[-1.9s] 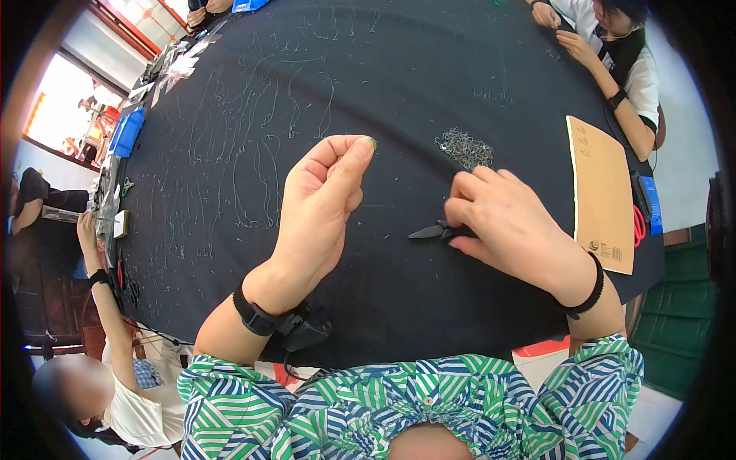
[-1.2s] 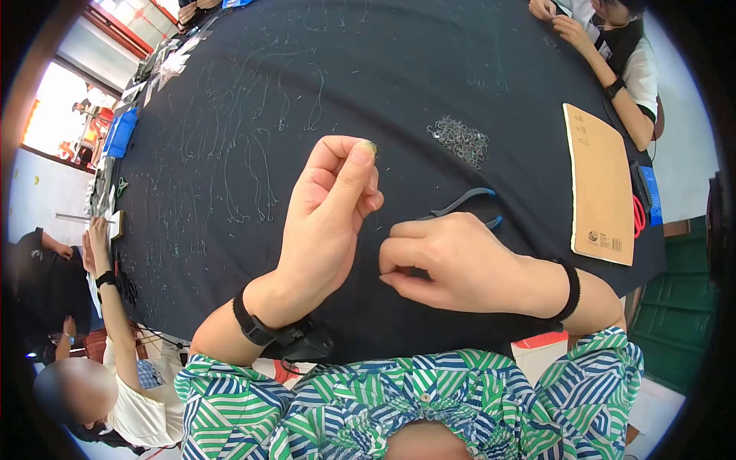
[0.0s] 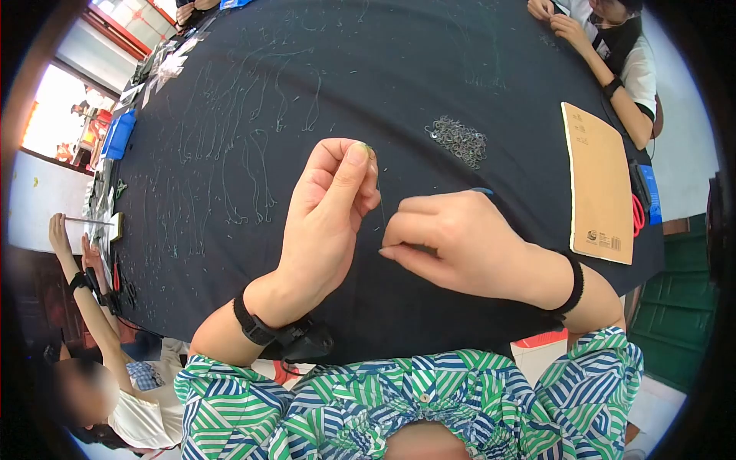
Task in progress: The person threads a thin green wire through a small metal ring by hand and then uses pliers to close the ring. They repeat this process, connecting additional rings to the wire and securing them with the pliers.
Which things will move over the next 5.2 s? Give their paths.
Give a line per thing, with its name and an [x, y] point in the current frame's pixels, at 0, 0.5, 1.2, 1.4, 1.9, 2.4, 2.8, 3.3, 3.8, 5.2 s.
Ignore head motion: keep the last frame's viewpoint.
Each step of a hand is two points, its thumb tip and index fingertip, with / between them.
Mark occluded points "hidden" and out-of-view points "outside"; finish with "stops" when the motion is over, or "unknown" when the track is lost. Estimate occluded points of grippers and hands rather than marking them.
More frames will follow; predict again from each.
pliers with blue-tipped handles: [436, 220] [436, 219] [436, 219] [427, 218] [420, 156] [418, 155] [421, 157] [556, 81] [538, 129] [432, 241]
thin green wire with metal hook: [381, 201] [385, 186] [363, 144] [361, 142] [362, 142] [363, 141] [366, 140] [369, 107] [339, 125] [415, 174]
left hand: [354, 149]/[368, 157] [361, 156]/[375, 164] [351, 141]/[360, 150] [350, 139]/[357, 147] [354, 141]/[355, 145] [357, 146]/[356, 145] [358, 144]/[354, 149] [330, 127]/[331, 133] [324, 126]/[331, 133] [401, 181]/[400, 176]
right hand: [400, 256]/[412, 246] [406, 276]/[422, 272] [468, 225]/[469, 208] [454, 225]/[455, 212] [455, 190]/[471, 172] [455, 190]/[471, 175] [452, 188]/[468, 173] [562, 95]/[579, 96] [556, 144]/[572, 136] [429, 179]/[432, 179]

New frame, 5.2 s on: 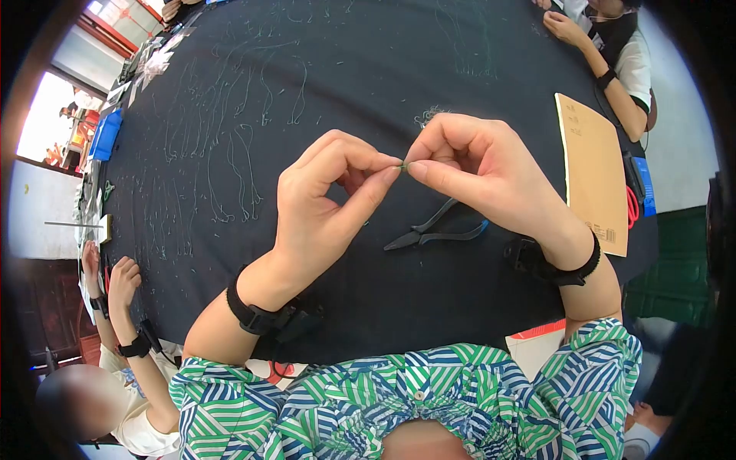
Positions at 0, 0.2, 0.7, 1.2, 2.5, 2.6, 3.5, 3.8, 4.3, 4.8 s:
thin green wire with metal hook: [404, 166] [405, 166] [404, 167] [406, 167] [474, 103] [471, 107] [447, 127] [451, 122] [445, 122] [445, 127]
left hand: [389, 173]/[388, 168] [390, 174]/[389, 169] [392, 175]/[390, 170] [393, 175]/[392, 170] [411, 131]/[415, 137] [416, 138]/[418, 141] [423, 144]/[428, 143] [428, 147]/[431, 146] [430, 139]/[432, 146] [428, 149]/[431, 156]
right hand: [418, 171]/[421, 171] [418, 173]/[421, 173] [419, 172]/[422, 173] [421, 170]/[423, 172] [580, 66]/[564, 86] [581, 84]/[565, 97] [485, 114]/[503, 110] [497, 95]/[500, 84] [493, 99]/[504, 97] [482, 87]/[500, 92]

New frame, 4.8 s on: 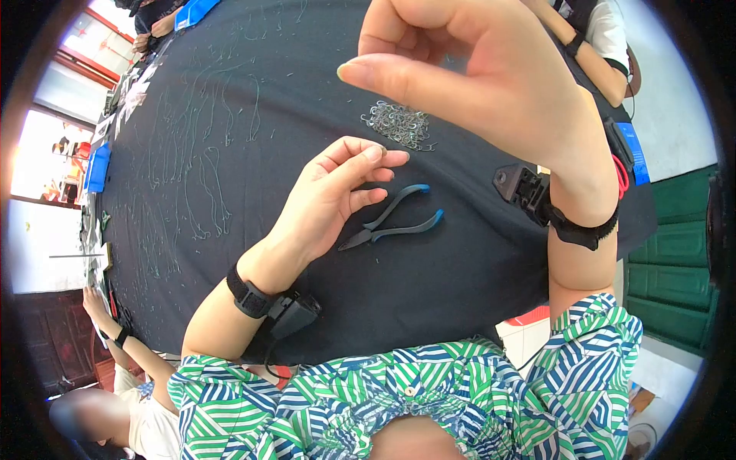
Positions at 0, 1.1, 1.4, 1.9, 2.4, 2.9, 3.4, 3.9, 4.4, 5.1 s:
thin green wire with metal hook: [368, 122] [362, 122] [367, 117] [331, 136] [320, 143] [313, 131] [313, 126] [315, 117] [322, 130] [325, 135]
left hand: [372, 146]/[378, 152] [375, 157]/[381, 161] [367, 161]/[367, 161] [310, 137]/[311, 136] [310, 136]/[314, 134] [303, 129]/[302, 124] [294, 125]/[300, 120] [301, 129]/[310, 124] [312, 137]/[320, 131] [312, 135]/[320, 131]
right hand: [354, 76]/[387, 75] [329, 79]/[358, 69] [367, 51]/[386, 52] [349, 124]/[320, 92] [340, 140]/[337, 127] [311, 139]/[321, 141] [326, 133]/[332, 133] [339, 109]/[334, 105] [339, 129]/[347, 124] [344, 134]/[344, 123]

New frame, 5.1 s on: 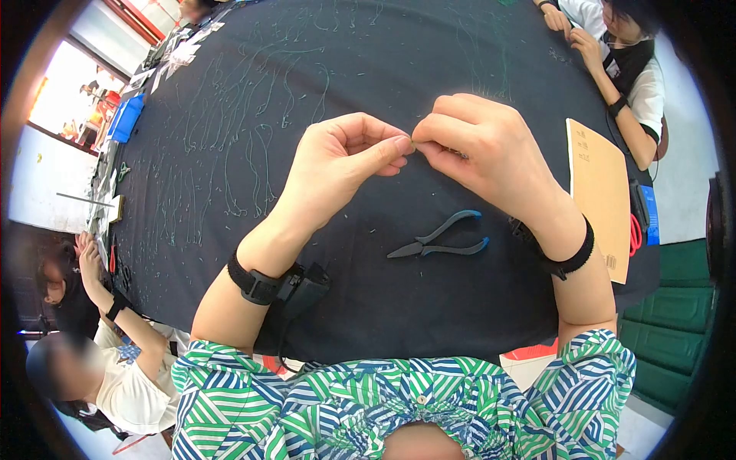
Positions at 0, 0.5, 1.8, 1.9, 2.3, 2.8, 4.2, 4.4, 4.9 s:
thin green wire with metal hook: [413, 143] [411, 141] [419, 182] [419, 175] [418, 163] [430, 163] [393, 125] [392, 129] [394, 208]
left hand: [402, 140]/[405, 138] [400, 144]/[400, 140] [412, 198]/[415, 176] [410, 191]/[411, 180] [396, 187]/[396, 184] [419, 190]/[422, 171] [387, 140]/[398, 141] [382, 138]/[395, 139] [386, 219]/[392, 223]
right hand: [431, 147]/[436, 137] [425, 145]/[429, 139] [436, 181]/[440, 175] [436, 176]/[442, 168] [449, 153]/[458, 147] [450, 162]/[456, 155] [434, 166]/[430, 157] [412, 191]/[402, 178] [442, 244]/[435, 218]

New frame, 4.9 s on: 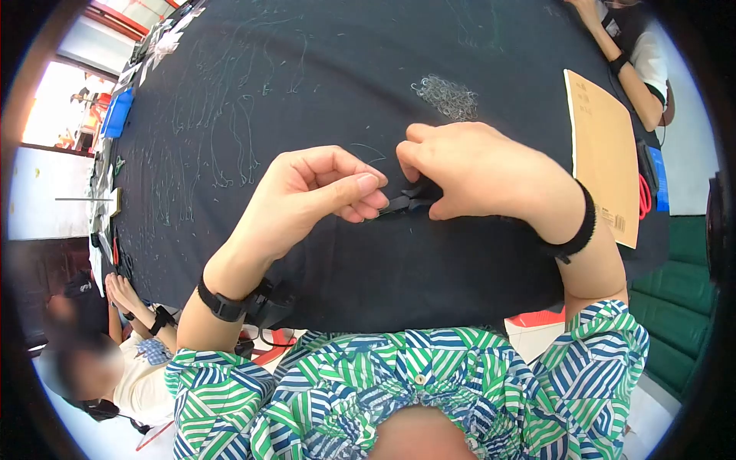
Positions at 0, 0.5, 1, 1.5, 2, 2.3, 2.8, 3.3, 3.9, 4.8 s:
pliers with blue-tipped handles: [413, 200] [411, 179] [432, 179] stops
thin green wire with metal hook: [375, 161] [337, 131] [339, 98] [335, 102] [333, 97] [333, 97] [323, 58] [317, 71] [143, 150] [136, 204]
left hand: [366, 173]/[375, 179] [332, 145]/[347, 146] [335, 115]/[357, 113] [310, 63]/[348, 60] [309, 40]/[349, 41] [308, 37]/[351, 38] [285, 35]/[319, 26] [266, 53]/[277, 58] [120, 149]/[131, 147] [126, 188]/[128, 195]
right hand: [438, 202]/[428, 172] [419, 174]/[411, 155] [362, 169]/[363, 162] [382, 151]/[383, 150] [381, 154]/[380, 153] [386, 150]/[376, 144] [352, 102]/[352, 102] [362, 85]/[377, 97] [367, 133]/[352, 113] [413, 162]/[407, 149]

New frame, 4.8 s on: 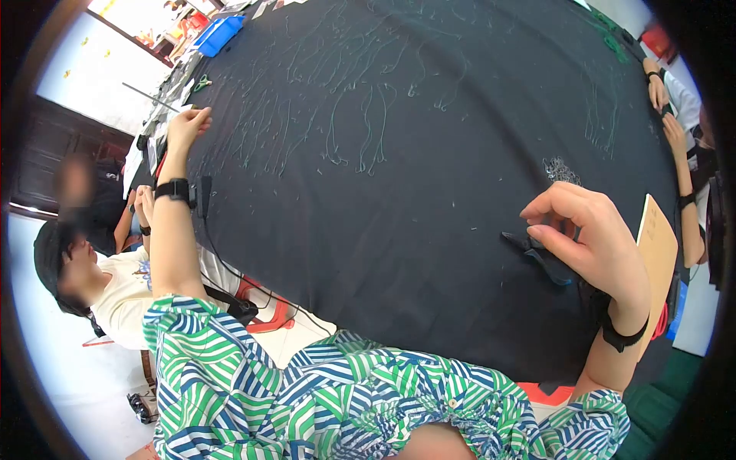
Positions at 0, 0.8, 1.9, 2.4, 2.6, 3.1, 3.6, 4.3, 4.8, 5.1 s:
thin green wire: hidden hidden [613, 134] [593, 233] [562, 242] [550, 243] [541, 228] [550, 242] [538, 224] [537, 221]
left hand: [208, 109]/[205, 117] [289, 98]/[291, 84] [527, 272]/[524, 279] [546, 199]/[557, 196] [549, 212]/[557, 223] [537, 234]/[526, 236] [502, 242]/[486, 239] [539, 239]/[537, 240] [531, 216]/[526, 224] [531, 211]/[526, 222]
right hand: [541, 232]/[539, 219] [630, 193]/[632, 180] [618, 162]/[619, 159] [594, 274]/[590, 270] [572, 249]/[567, 246] [562, 251]/[564, 247] [574, 237]/[577, 238] [561, 246]/[566, 244] [599, 216]/[601, 213] [592, 222]/[596, 219]

